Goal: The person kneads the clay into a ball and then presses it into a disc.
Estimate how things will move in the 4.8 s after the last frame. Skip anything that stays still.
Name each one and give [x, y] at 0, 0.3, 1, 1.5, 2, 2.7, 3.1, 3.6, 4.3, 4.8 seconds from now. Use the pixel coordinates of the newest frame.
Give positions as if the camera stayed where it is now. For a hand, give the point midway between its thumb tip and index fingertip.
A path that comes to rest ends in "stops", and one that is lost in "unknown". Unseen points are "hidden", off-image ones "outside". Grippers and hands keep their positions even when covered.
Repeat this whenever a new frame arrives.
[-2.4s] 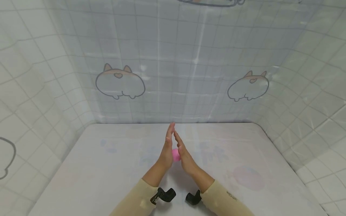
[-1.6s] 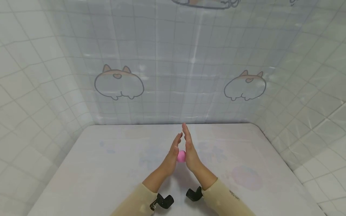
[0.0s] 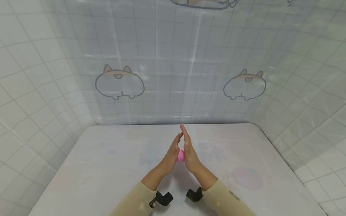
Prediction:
pink clay lump: [181, 156] [179, 154] [174, 154] [178, 153] [177, 157] [183, 158] [181, 157] [175, 157] [180, 156] [179, 155]
left hand: [175, 139] [171, 136] [165, 133] [171, 137] [165, 133] [177, 141] [172, 138] [163, 132] [171, 138] [168, 136]
right hand: [179, 134] [178, 133] [171, 136] [177, 129] [173, 138] [185, 134] [180, 131] [173, 139] [179, 133] [176, 133]

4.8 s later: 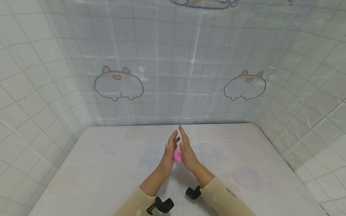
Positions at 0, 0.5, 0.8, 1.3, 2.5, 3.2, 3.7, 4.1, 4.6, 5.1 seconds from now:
pink clay lump: [178, 156] [173, 156] [174, 157] [179, 156] [173, 156] [180, 159] [178, 160] [176, 162] [175, 162] [176, 158]
left hand: [167, 137] [162, 130] [165, 133] [172, 139] [163, 131] [173, 144] [169, 142] [168, 141] [164, 140] [159, 136]
right hand: [175, 134] [172, 144] [173, 142] [180, 132] [173, 140] [179, 131] [175, 136] [173, 140] [172, 142] [175, 138]

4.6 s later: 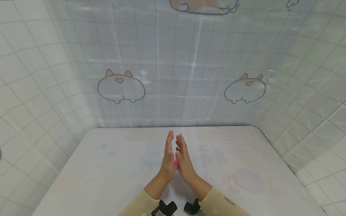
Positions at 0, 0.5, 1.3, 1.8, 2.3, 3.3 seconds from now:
pink clay lump: [176, 163] [178, 159] [204, 139] [208, 139] hidden hidden
left hand: [165, 141] [161, 137] [150, 129] [145, 135] unknown
right hand: [173, 143] [177, 139] [193, 126] [195, 128] [194, 137] [190, 149]

